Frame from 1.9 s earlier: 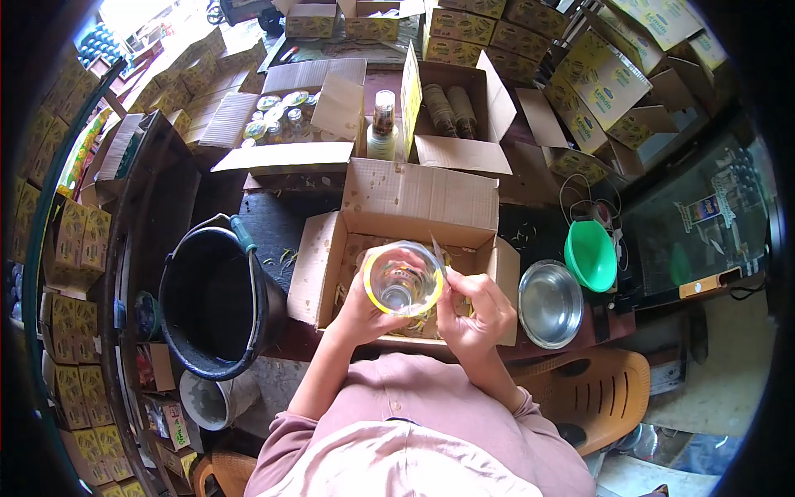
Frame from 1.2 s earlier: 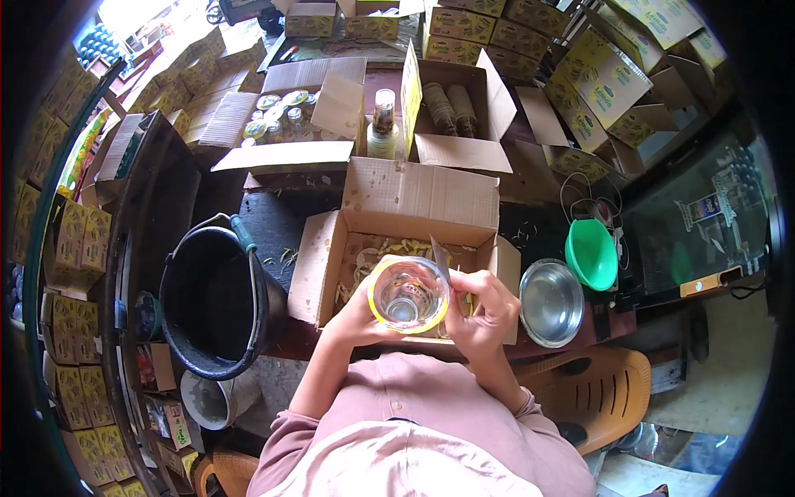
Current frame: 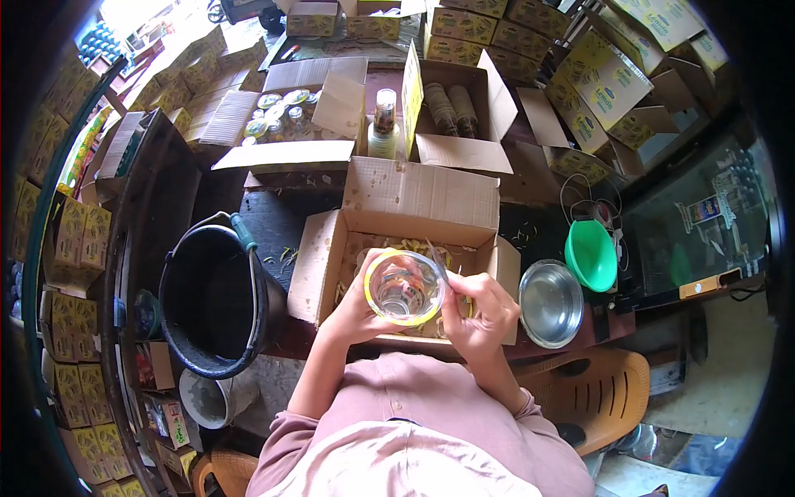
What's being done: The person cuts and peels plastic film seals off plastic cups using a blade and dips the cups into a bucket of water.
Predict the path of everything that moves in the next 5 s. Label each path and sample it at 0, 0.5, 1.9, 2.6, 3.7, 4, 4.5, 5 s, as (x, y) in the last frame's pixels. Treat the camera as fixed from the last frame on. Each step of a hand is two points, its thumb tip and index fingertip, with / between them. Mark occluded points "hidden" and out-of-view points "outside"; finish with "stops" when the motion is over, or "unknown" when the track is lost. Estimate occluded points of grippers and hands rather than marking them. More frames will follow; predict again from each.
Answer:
clear plastic cup with yellow rim: (404, 290) (407, 294) (404, 300) (381, 264) (379, 267) (376, 260) (378, 270) (386, 275)
flat metal blade: (439, 262) (441, 262) (440, 264) (443, 276) (444, 274) (433, 290) (413, 280) (410, 280)
left hand: (417, 324)/(401, 254) (419, 330)/(414, 264) (417, 338)/(417, 271) (404, 299)/(383, 237) (402, 292)/(357, 245) (393, 287)/(348, 249) (405, 293)/(347, 263) (409, 292)/(356, 274)
right hand: (448, 285)/(453, 280) (448, 286)/(453, 280) (444, 289)/(450, 281) (455, 287)/(467, 234) (460, 284)/(460, 276) (458, 296)/(454, 286) (434, 289)/(433, 283) (433, 292)/(430, 282)

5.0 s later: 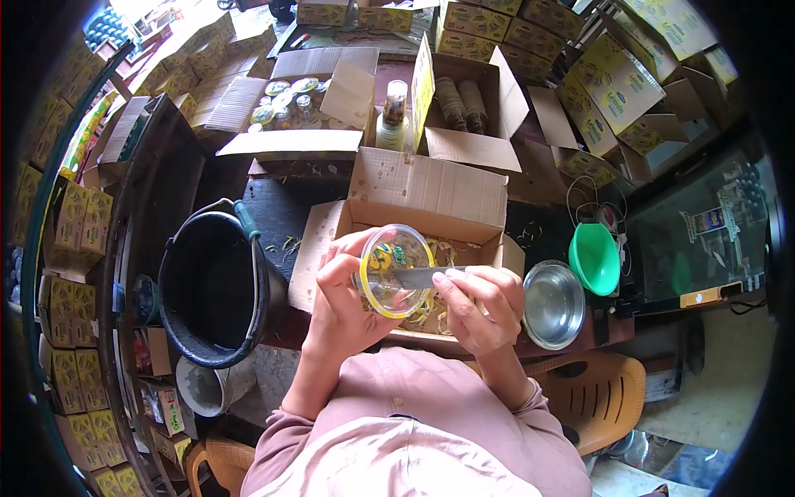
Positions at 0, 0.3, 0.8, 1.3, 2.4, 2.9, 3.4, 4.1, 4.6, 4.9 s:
clear plastic cup with yellow rim: (394, 271) (398, 272) (406, 273) (393, 257) (382, 250) (382, 261) (178, 272) (192, 274) (188, 278) (187, 279)
flat metal blade: (417, 277) (413, 274) (442, 253) (466, 260) (474, 254) (469, 261) (466, 254) (427, 267) (560, 297) (540, 307)
left hand: (416, 289)/(364, 269) (415, 288)/(368, 268) (426, 295)/(377, 263) (417, 282)/(362, 251) (403, 273)/(351, 245) (399, 278)/(355, 231) (158, 287)/(165, 262) (179, 287)/(185, 258) (177, 290)/(184, 261) (186, 288)/(193, 259)
right hand: (441, 290)/(439, 280) (437, 288)/(433, 276) (461, 262)/(458, 252) (487, 269)/(485, 263) (477, 267)/(478, 258) (470, 266)/(471, 256) (476, 272)/(474, 261) (437, 280)/(449, 234) (555, 299)/(573, 292) (537, 311)/(549, 301)

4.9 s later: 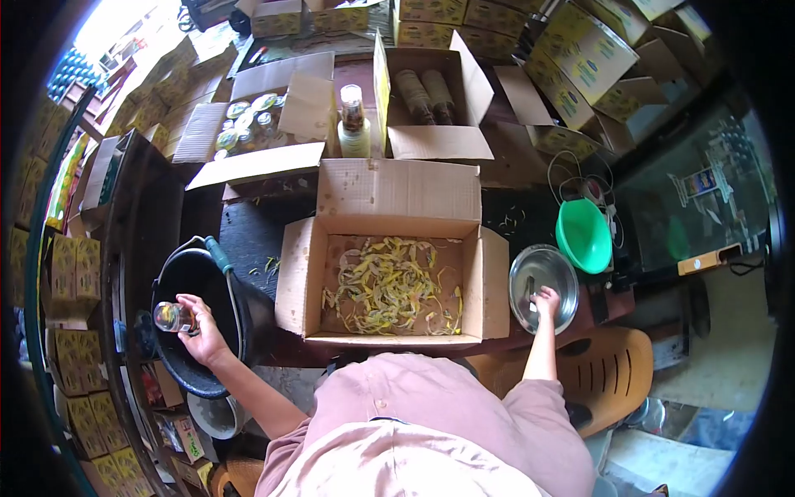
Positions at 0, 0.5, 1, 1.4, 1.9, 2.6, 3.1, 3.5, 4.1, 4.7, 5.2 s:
clear plastic cup with yellow rim: (175, 318) (173, 325) (188, 316) (192, 323) (191, 163) (354, 116) stops
flat metal blade: (532, 293) hidden hidden hidden hidden (526, 293) (526, 288) (526, 293) (528, 282) (552, 263) (565, 285)
plastic cup with yellow Lemon seal: (266, 125) (266, 125) (266, 125) (266, 125) (266, 125) (266, 125) (266, 125) (266, 125) (273, 135) (172, 93) (281, 262)
left hand: (175, 328)/(177, 300) (173, 338)/(170, 310) (183, 331)/(180, 308) (166, 314)/(193, 305) (221, 168)/(220, 144) (357, 115)/(357, 107) (359, 93)/(364, 70) (233, 129)/(221, 115) (270, 134)/(273, 120) (166, 115)/(182, 103) (306, 288)/(291, 241)
right hand: (529, 298)/(541, 286) (551, 295)/(550, 283) (550, 309)/(553, 300) (557, 308)/(561, 298) (542, 309)/(549, 295) (536, 302)/(539, 283) (535, 296)/(538, 278) (531, 293)/(536, 282) (526, 282)/(533, 274) (546, 278)/(561, 259) (561, 293)/(580, 279)

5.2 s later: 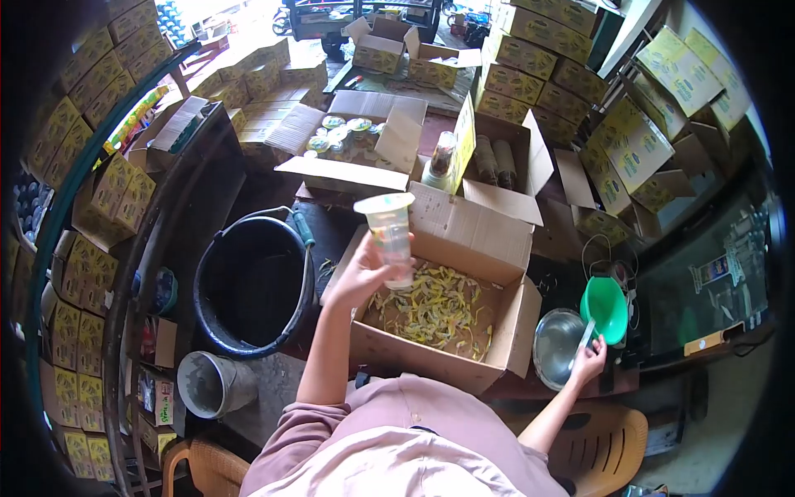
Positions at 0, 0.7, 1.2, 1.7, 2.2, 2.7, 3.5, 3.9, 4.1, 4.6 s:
flat metal blade: (585, 338) (388, 230) (229, 276) (229, 279) (241, 285) (235, 292) (242, 297) (247, 294) (249, 293) (256, 292)
plastic cup with yellow Lemon seal: (390, 239) (260, 279) (242, 286) (241, 285) (243, 285) (242, 293) (247, 300) (249, 298) stops
left hand: (401, 267)/(398, 229) (294, 287)/(256, 265) (264, 294)/(241, 272) (265, 294)/(240, 270) (266, 293)/(239, 271) (265, 305)/(248, 276) (268, 314)/(257, 283) stops
right hand: (581, 345)/(598, 335) (393, 258)/(394, 234) (259, 285)/(239, 273) (258, 291)/(234, 279) (272, 296)/(249, 286) (266, 288)/(238, 291) (265, 290)/(243, 298) (270, 292)/(252, 296) (274, 288)/(256, 292) (276, 290)/(262, 295)

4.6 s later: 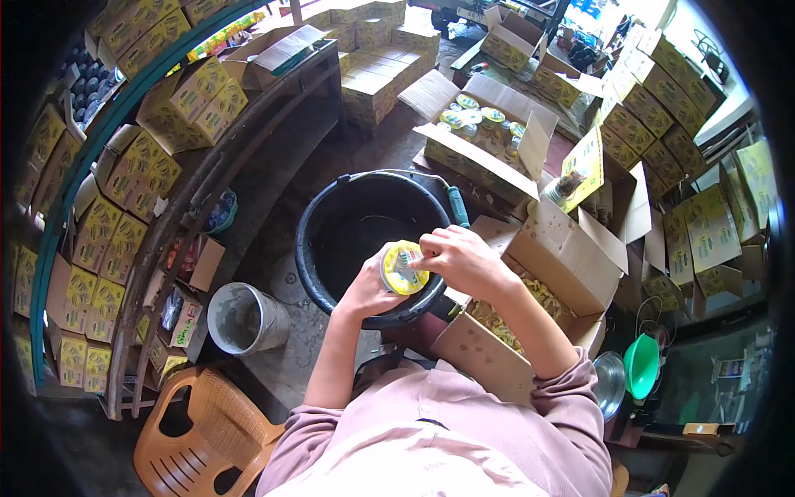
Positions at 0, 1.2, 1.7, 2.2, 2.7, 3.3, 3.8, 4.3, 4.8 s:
flat metal blade: (409, 263) (518, 318) (532, 326) (577, 320) (578, 321) (584, 322) (594, 316) (573, 307) (573, 303)
plastic cup with yellow Lemon seal: (402, 268) (362, 272) (357, 261) (365, 250) (364, 242) (365, 238) (380, 239) (366, 293) (375, 295)
left hand: (416, 289)/(412, 253) (377, 288)/(371, 250) (362, 275)/(368, 247) (371, 248)/(374, 244) (371, 243)/(370, 240) (369, 250)/(373, 234) (386, 257)/(364, 230) (369, 312)/(351, 292) (378, 312)/(360, 291)
right hand: (435, 268)/(416, 269) (518, 324)/(519, 315) (534, 333)/(535, 323) (575, 325)/(575, 326) (577, 327)/(579, 325) (583, 328)/(584, 324) (594, 324)/(598, 313) (574, 318)/(578, 303) (573, 314)/(576, 298)

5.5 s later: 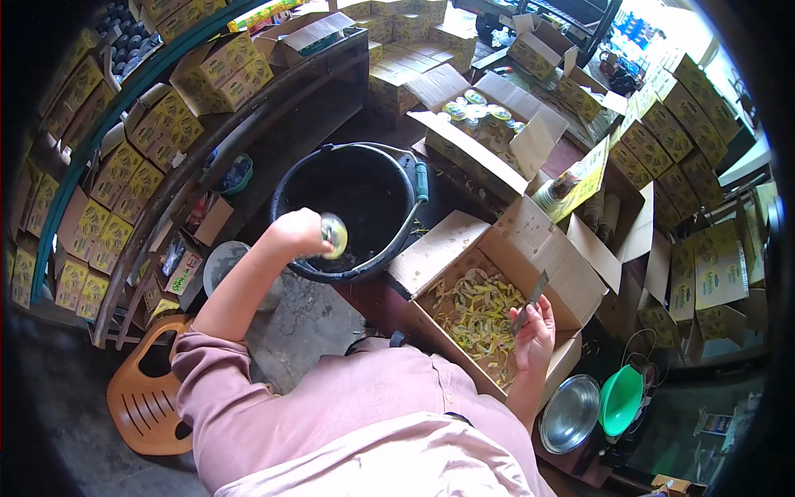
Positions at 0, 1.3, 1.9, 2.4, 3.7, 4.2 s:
flat metal blade: (532, 298) (534, 308) (538, 315) (527, 311) (551, 290) (555, 293)
plastic cup with yellow Lemon seal: (325, 235) (336, 201) (327, 234) (354, 196) (522, 291) (525, 302)
left hand: (330, 252)/(311, 239) (347, 212)/(332, 194) (318, 251)/(328, 221) (366, 197)/(351, 176) (512, 310)/(524, 259) (510, 330)/(526, 281)
right hand: (531, 310)/(537, 295) (530, 319)/(539, 304) (533, 325)/(543, 311) (523, 321)/(531, 306) (564, 308)/(566, 297) (560, 310)/(570, 291)

